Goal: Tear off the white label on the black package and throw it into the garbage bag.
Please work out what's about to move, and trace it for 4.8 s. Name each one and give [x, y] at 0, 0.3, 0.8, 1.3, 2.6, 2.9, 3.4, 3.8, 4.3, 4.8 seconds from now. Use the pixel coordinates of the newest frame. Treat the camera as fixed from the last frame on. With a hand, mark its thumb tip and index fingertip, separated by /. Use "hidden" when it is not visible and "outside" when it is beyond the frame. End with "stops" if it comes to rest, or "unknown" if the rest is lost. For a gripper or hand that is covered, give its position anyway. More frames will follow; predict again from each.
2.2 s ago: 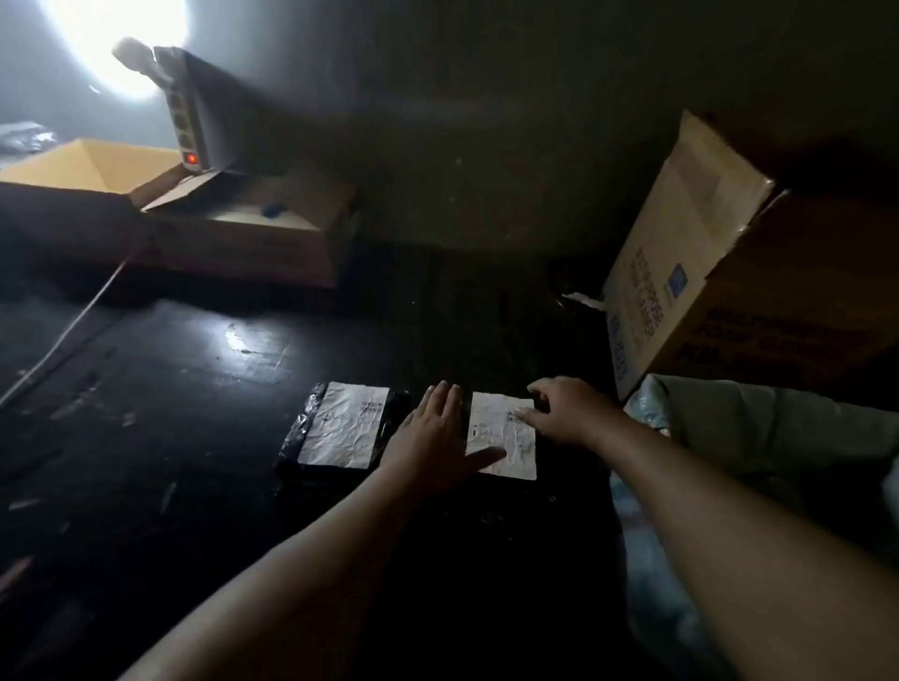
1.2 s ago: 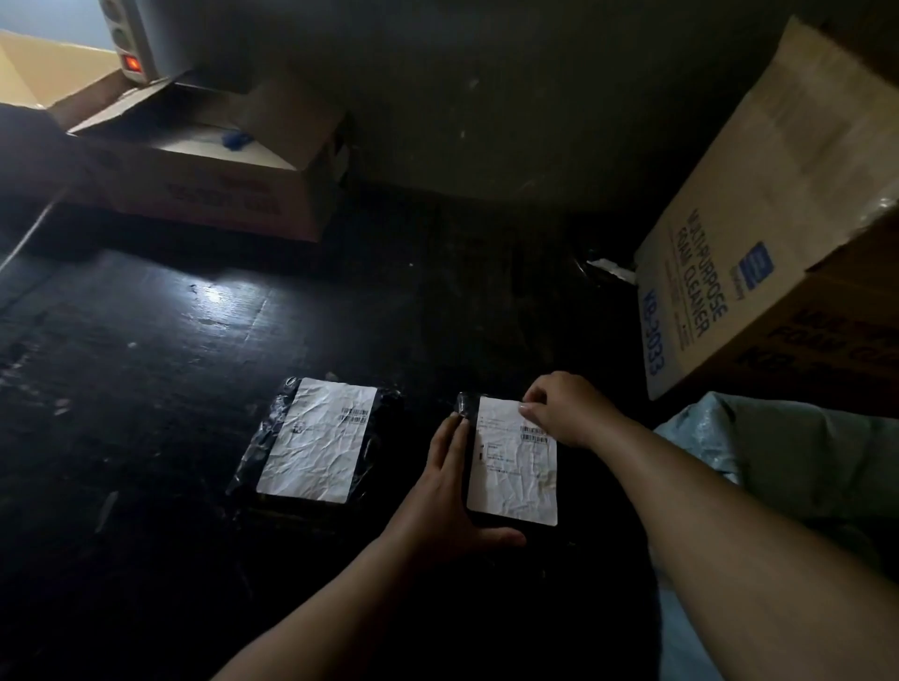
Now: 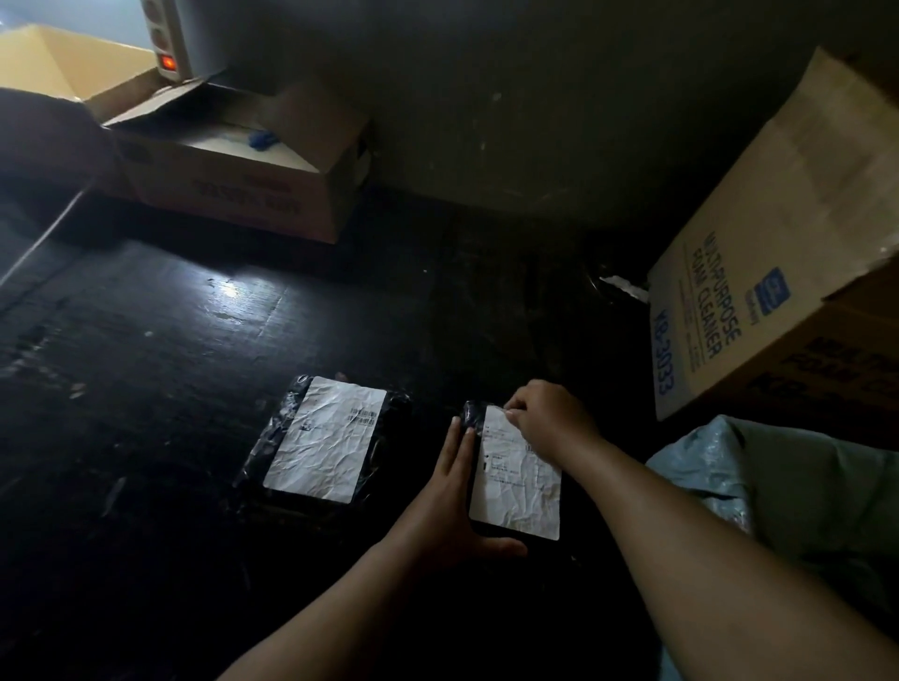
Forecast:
white shipping label: [517, 473] [517, 478] [515, 480] [515, 488] [523, 492] [535, 497] [590, 455] [768, 488] outside outside
black plastic-wrapped package: [517, 476] [517, 478] [518, 481] [519, 487] [517, 486] [517, 488] [526, 498] [512, 498] stops
left hand: [525, 544]/[466, 418] [524, 543]/[468, 419] [526, 542]/[461, 423] [532, 555]/[465, 432] [515, 562]/[478, 444] [514, 564]/[476, 446] [516, 574]/[480, 444] [638, 548]/[607, 459] outside outside/[877, 636]
right hand: [506, 406]/[504, 412] [514, 413]/[506, 413] [523, 426]/[520, 432] [527, 452]/[522, 451] [532, 468]/[526, 461] [552, 479]/[544, 471] [656, 438]/[638, 398] outside outside outside

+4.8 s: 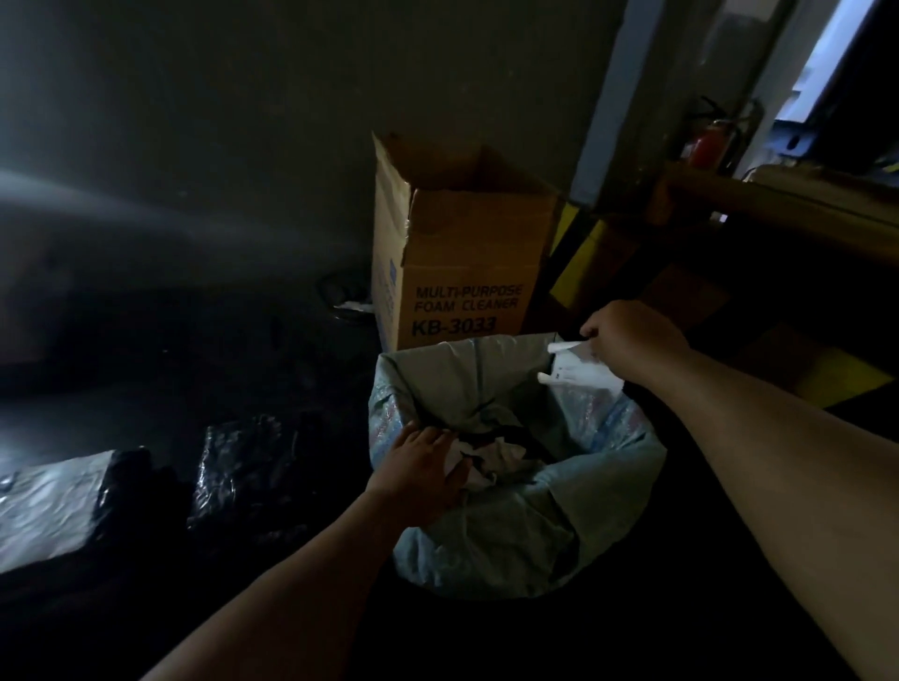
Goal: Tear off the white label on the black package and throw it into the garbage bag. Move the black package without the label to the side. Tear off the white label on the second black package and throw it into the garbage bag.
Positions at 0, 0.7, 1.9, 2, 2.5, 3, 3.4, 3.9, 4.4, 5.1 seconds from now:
white shipping label: [582, 366] [521, 426] stops
black plastic-wrapped package: [253, 473] [253, 473] [237, 473] [231, 477] [233, 481] [244, 638] [255, 679] stops
left hand: [469, 455]/[459, 424] [473, 455]/[456, 417] outside outside outside outside outside outside [201, 619]/[166, 588] [261, 535]/[220, 461]
right hand: [598, 339]/[586, 323] [523, 346]/[527, 342] [257, 481]/[296, 444] [248, 485]/[289, 445] [245, 485]/[280, 441] [281, 643]/[304, 587] outside/[311, 643] outside/[313, 637] [264, 572]/[286, 533] [259, 455]/[275, 431]

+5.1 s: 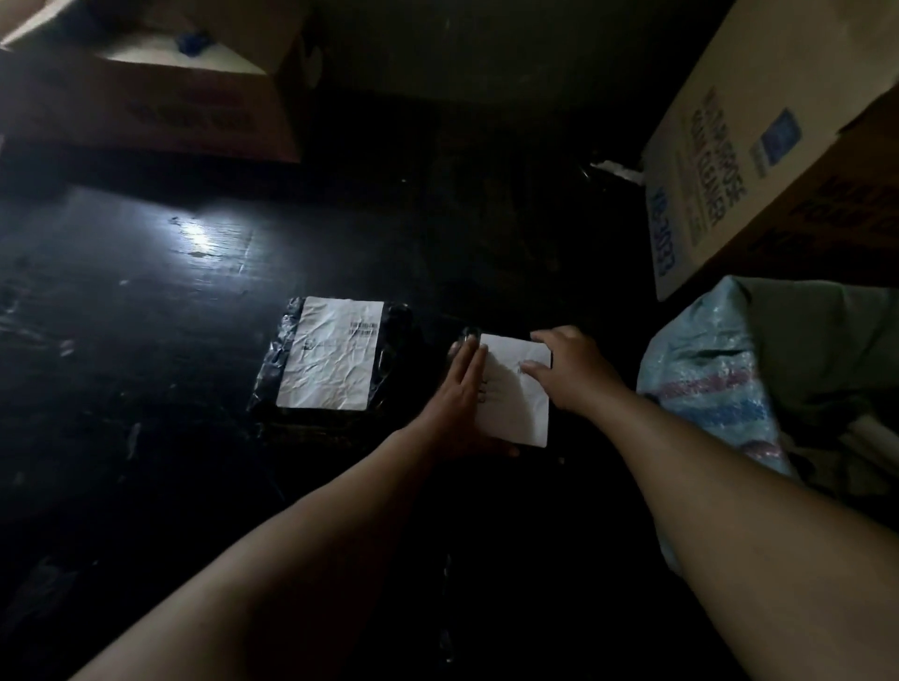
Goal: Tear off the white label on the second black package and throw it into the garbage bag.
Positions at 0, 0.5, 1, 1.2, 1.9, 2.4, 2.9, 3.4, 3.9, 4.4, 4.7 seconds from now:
white shipping label: [514, 390] [518, 391] [518, 391] [519, 391] [517, 395] [517, 396] [517, 402] [517, 401] [519, 405] [523, 401] [523, 408]
left hand: [517, 456]/[474, 347] [523, 452]/[472, 354] [524, 449]/[472, 353] [517, 451]/[474, 336] [513, 452]/[470, 337] [504, 456]/[468, 340] [508, 456]/[470, 345] [513, 454]/[466, 361] [518, 445]/[470, 361] [510, 455]/[486, 370] [508, 454]/[485, 374]
right hand: [521, 359]/[534, 330] [532, 338]/[536, 332] [535, 337]/[534, 344] [532, 340]/[532, 319] [526, 339]/[523, 341] [511, 342]/[508, 347] [521, 352]/[515, 346] [528, 353]/[520, 356] [519, 372]/[514, 370] [538, 364]/[527, 343] [541, 381]/[535, 376]

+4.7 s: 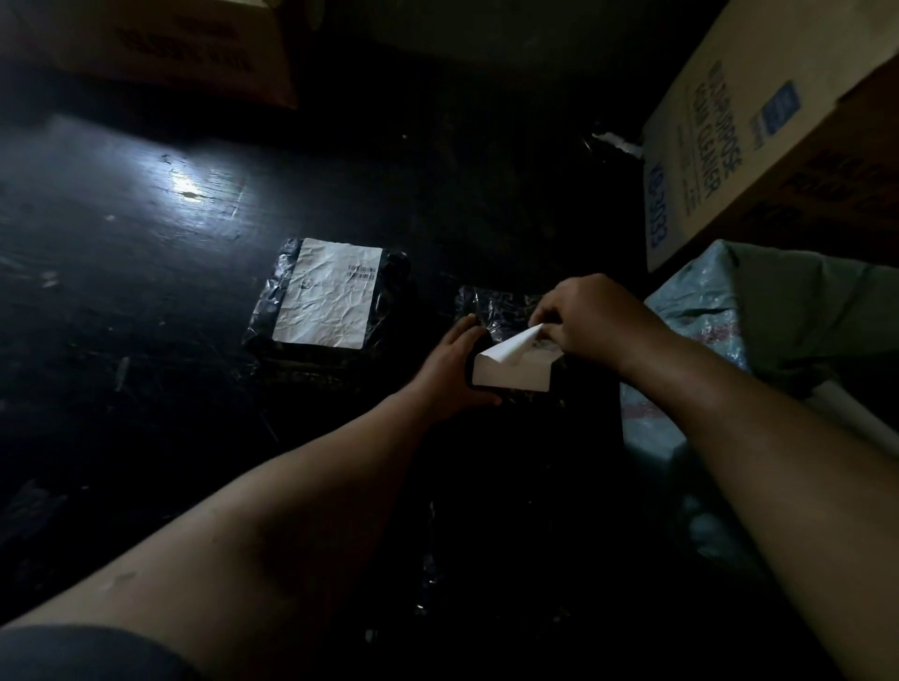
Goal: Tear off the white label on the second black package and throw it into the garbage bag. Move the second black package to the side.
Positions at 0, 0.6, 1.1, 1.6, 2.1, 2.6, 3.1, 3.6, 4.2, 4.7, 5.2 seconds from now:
white shipping label: [514, 359] [530, 365] [660, 294] outside outside outside [883, 460] stops
black plastic-wrapped package: [510, 347] [509, 341] [511, 349] [511, 349] [511, 349] [511, 349] [511, 349] [511, 349] [510, 343] [507, 346] [513, 385]
left hand: [496, 403]/[478, 328] [495, 394]/[479, 325] [526, 387]/[507, 307] [841, 428]/[821, 367] [854, 448]/[848, 397] [848, 448]/[841, 406] [839, 451]/[821, 374] [464, 467]/[434, 411] [396, 565]/[373, 498] stops
right hand: [535, 327]/[528, 323] [573, 315]/[561, 311] [740, 252]/[724, 234] outside outside outside outside [590, 372]/[596, 341] [526, 377]/[555, 353] [517, 366]/[548, 337] [561, 421]/[578, 381]

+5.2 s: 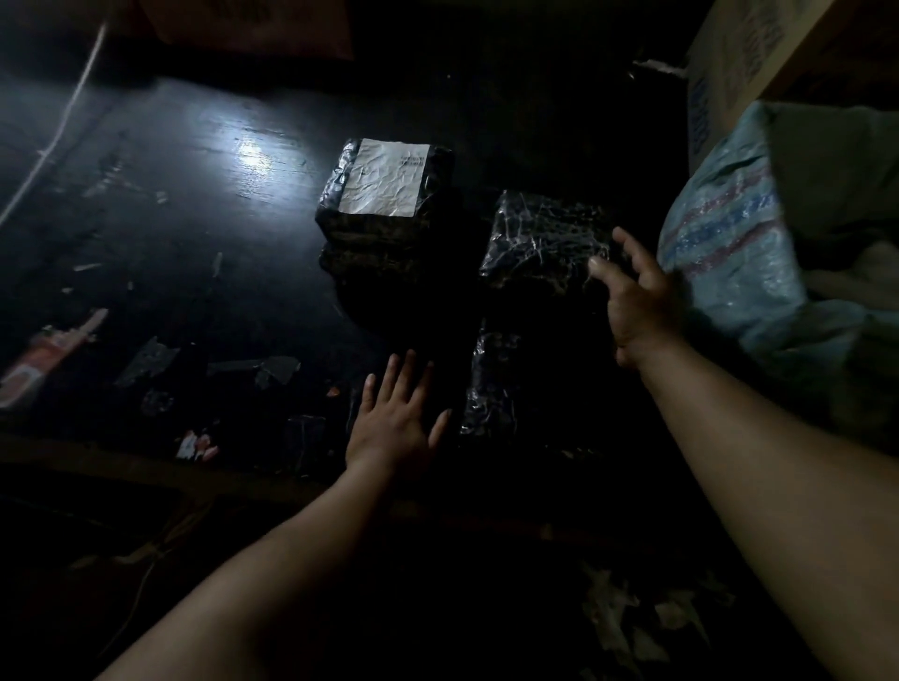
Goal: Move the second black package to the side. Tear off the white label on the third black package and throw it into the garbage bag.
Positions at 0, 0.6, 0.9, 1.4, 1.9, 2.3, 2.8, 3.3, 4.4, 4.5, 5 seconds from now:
black plastic-wrapped package: [548, 246] [548, 370] [547, 372] [552, 361] stops
left hand: [447, 410]/[426, 359] [446, 410]/[424, 361] [444, 410]/[422, 360] [446, 407]/[424, 358] [422, 333]/[388, 269] [364, 244]/[315, 153] [367, 228]/[337, 140] [369, 227]/[342, 153] [375, 220]/[347, 152] stops
right hand: [591, 256]/[609, 228] [598, 393]/[612, 353] [594, 397]/[607, 355] [590, 398]/[602, 350] [526, 274]/[541, 238] [371, 157]/[395, 134] [381, 142]/[397, 122] [387, 142]/[395, 149] [391, 139]/[393, 142] [386, 131]/[389, 138] [395, 146]/[398, 117]

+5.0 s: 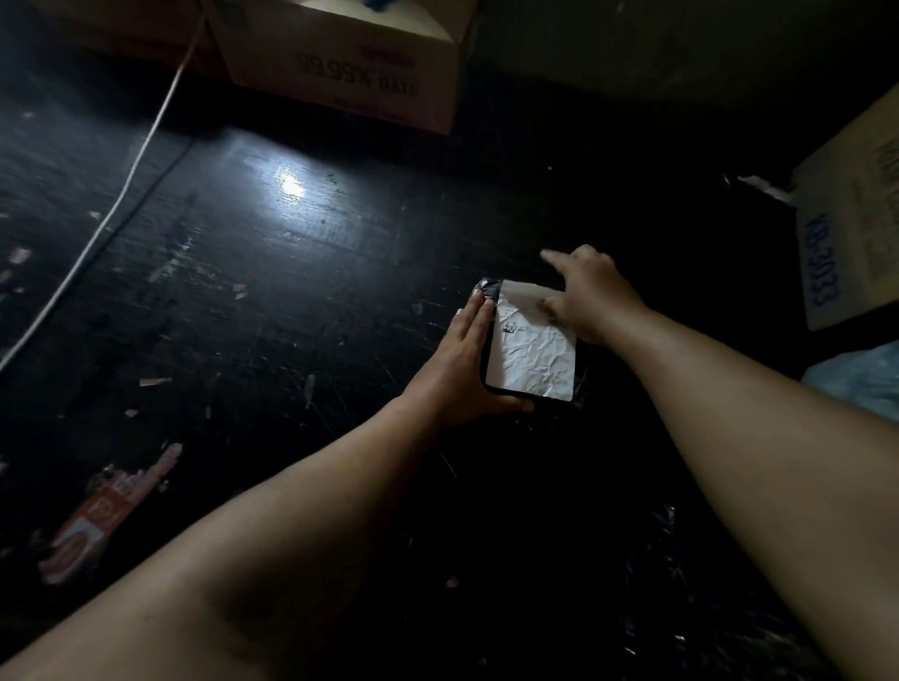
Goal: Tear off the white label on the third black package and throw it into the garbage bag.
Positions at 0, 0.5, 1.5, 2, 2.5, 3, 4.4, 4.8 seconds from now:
wrinkled white shipping label: [532, 341] [531, 350] [529, 364] [535, 370] [553, 374] [576, 354] outside outside
left hand: [531, 408]/[486, 298] [529, 406]/[483, 298] [530, 406]/[484, 298] [528, 404]/[483, 297] [529, 408]/[485, 298] [527, 413]/[485, 297] outside outside
right hand: [542, 299]/[544, 260] [544, 307]/[542, 306] [538, 330]/[536, 324] [545, 329]/[543, 320] [576, 327]/[571, 314] [634, 282]/[621, 270] outside outside

